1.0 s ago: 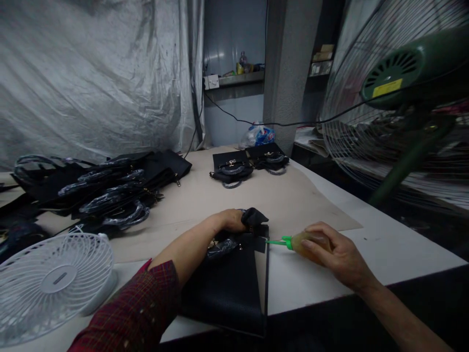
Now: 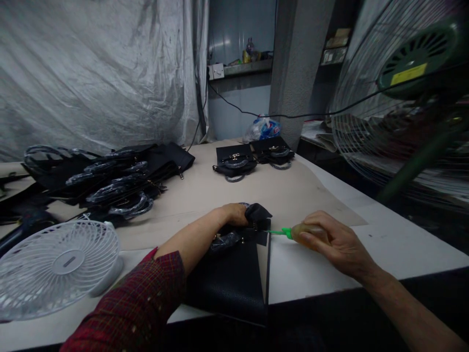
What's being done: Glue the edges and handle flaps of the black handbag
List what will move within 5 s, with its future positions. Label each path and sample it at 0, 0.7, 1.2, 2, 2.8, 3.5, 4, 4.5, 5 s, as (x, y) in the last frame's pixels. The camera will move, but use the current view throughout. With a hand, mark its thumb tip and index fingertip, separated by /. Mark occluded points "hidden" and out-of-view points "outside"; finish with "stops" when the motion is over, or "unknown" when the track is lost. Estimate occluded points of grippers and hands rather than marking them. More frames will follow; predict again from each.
glue squeeze bottle with green nozzle: (306, 234) (309, 235) (311, 242) (310, 241) (310, 251) (314, 266) (311, 258) (316, 270) (323, 284)
right hand: (303, 231)/(303, 229) (303, 233)/(302, 230) (307, 244)/(305, 238) (304, 237)/(303, 231) (309, 254)/(306, 246) (311, 262)/(307, 254) (308, 257)/(305, 248) (314, 272)/(309, 262) (319, 284)/(314, 273)

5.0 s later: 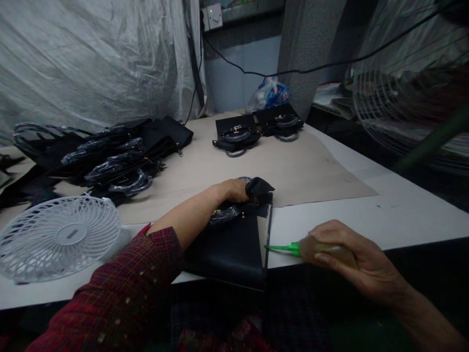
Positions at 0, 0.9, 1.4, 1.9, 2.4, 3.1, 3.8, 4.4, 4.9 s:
black handbag with plastic-wrapped handles: (231, 239) (230, 238) (229, 239) (230, 217) (228, 230) (225, 233) stops
glue squeeze bottle with green nozzle: (322, 252) (322, 273) (370, 265) (405, 268) (317, 242) (317, 238) (317, 241) (313, 248) (315, 255)
right hand: (318, 253)/(314, 242) (319, 271)/(312, 259) (363, 264)/(359, 248) (398, 264)/(401, 243) (312, 239)/(310, 230) (309, 231)/(309, 227) (313, 236)/(313, 230) (312, 243)/(309, 236) (311, 250)/(307, 244)

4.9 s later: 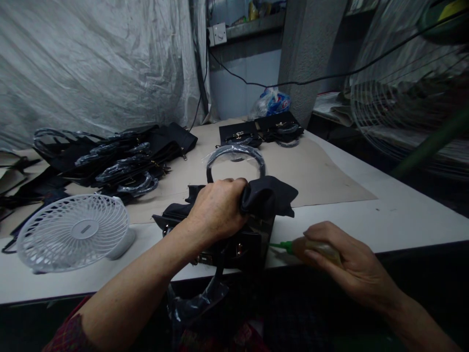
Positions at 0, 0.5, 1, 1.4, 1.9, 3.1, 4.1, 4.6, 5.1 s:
black handbag with plastic-wrapped handles: (226, 232) (226, 232) (226, 233) (226, 232) (226, 234) (224, 237) (224, 238) (223, 241) (221, 251)
glue squeeze bottle with green nozzle: (312, 251) (314, 260) (316, 264) (317, 248) (315, 239) (321, 275) (318, 284) (316, 280) (314, 277)
left hand: (239, 207)/(241, 201) (240, 208)/(240, 201) (240, 209)/(240, 202) (240, 209)/(240, 202) (241, 208)/(240, 202) (233, 215)/(234, 210) (233, 216)/(236, 209) (232, 219)/(234, 212) (229, 226)/(234, 217)
right hand: (309, 247)/(305, 242) (310, 252)/(306, 246) (310, 255)/(305, 248) (312, 243)/(310, 234) (310, 235)/(308, 228) (315, 273)/(310, 260) (315, 280)/(310, 269) (313, 274)/(309, 266) (314, 273)/(310, 265)

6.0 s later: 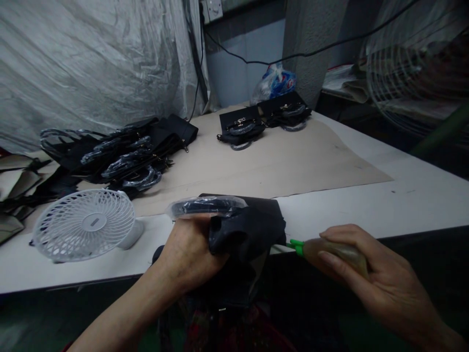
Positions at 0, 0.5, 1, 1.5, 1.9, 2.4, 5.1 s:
glue squeeze bottle with green nozzle: (330, 256) (325, 254) (321, 254) (332, 258) (333, 263) (343, 278) (355, 283)
left hand: (221, 240)/(230, 245) (229, 241)/(243, 237) (224, 243)/(241, 240) (222, 245)/(239, 242) (220, 241)/(240, 238) (218, 245)/(237, 244) (234, 244)/(244, 222)
right hand: (326, 253)/(322, 242) (320, 248)/(318, 243) (317, 247)/(315, 242) (325, 248)/(321, 240) (328, 255)/(324, 248) (325, 260)/(321, 254) (334, 275)/(331, 257)

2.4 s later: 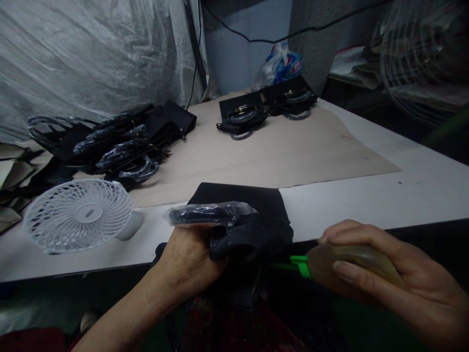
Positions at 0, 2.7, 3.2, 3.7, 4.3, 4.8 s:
glue squeeze bottle with green nozzle: (348, 271) (365, 277) (380, 294) (384, 290) (343, 249) (334, 233)
left hand: (217, 237)/(237, 236) (234, 237)/(245, 214) (233, 239)/(246, 216) (233, 239)/(246, 215) (233, 238)/(247, 213) (234, 234)/(248, 213)
right hand: (330, 253)/(325, 246) (342, 269)/(338, 250) (362, 277)/(346, 250) (363, 271)/(347, 250) (331, 242)/(327, 233) (323, 227)/(322, 219)

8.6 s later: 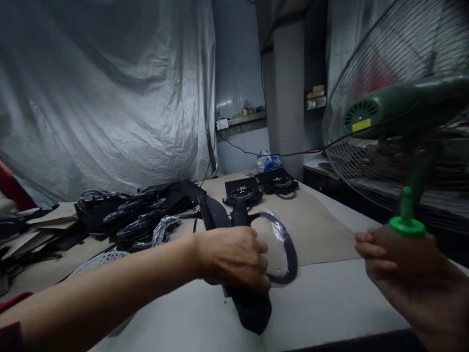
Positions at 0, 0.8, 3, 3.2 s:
black handbag with plastic-wrapped handles: (236, 256) (269, 250) (233, 303) (229, 287)
glue squeeze bottle with green nozzle: (407, 249) (300, 205) (231, 227) (239, 230)
left hand: (257, 276)/(253, 278) (250, 317)/(234, 309) unknown
right hand: (416, 238)/(377, 226) (294, 186)/(281, 201) (241, 206)/(231, 211) (247, 208)/(236, 213)

